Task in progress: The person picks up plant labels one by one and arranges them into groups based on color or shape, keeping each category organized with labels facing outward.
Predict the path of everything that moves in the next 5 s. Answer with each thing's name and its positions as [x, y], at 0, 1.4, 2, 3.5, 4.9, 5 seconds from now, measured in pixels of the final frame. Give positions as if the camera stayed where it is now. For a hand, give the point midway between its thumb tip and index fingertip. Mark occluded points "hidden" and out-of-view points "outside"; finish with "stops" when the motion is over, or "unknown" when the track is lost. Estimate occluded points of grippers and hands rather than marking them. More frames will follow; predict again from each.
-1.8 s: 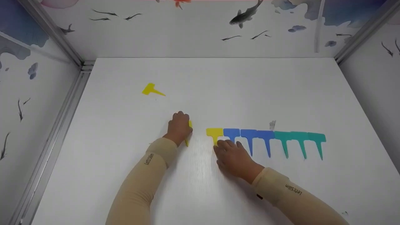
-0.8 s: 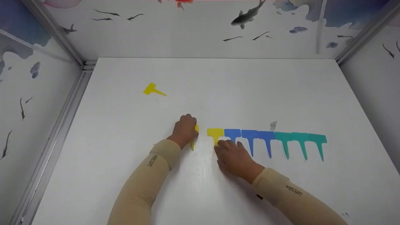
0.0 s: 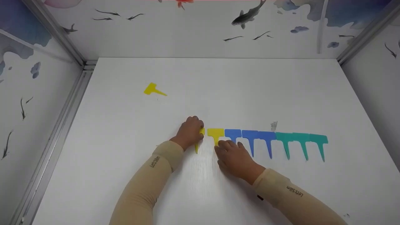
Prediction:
left hand: [205, 132] [206, 133] [207, 132] [184, 113] [169, 99] [169, 98]
right hand: [219, 153] [219, 154] [220, 154] [207, 156] stops

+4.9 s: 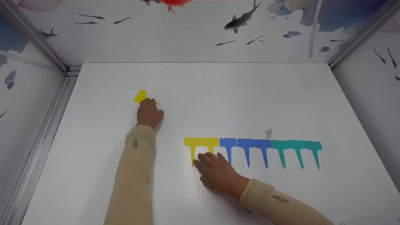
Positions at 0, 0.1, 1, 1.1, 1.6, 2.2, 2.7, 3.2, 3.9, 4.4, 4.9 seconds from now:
yellow T-shaped plant label: [143, 98] [143, 98] [148, 103] [149, 104] [152, 111] [153, 111] [155, 111] [156, 115] [160, 129] [162, 137] [165, 142]
left hand: [161, 107] [161, 106] [163, 112] [164, 114] [165, 122] [161, 112] [159, 111] [159, 114] [164, 125] [168, 133] [172, 138]

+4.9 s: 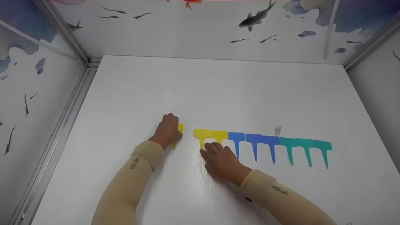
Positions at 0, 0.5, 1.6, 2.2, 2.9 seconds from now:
yellow T-shaped plant label: [176, 132] [178, 132] [184, 137] stops
left hand: [182, 129] [184, 129] [191, 133] stops

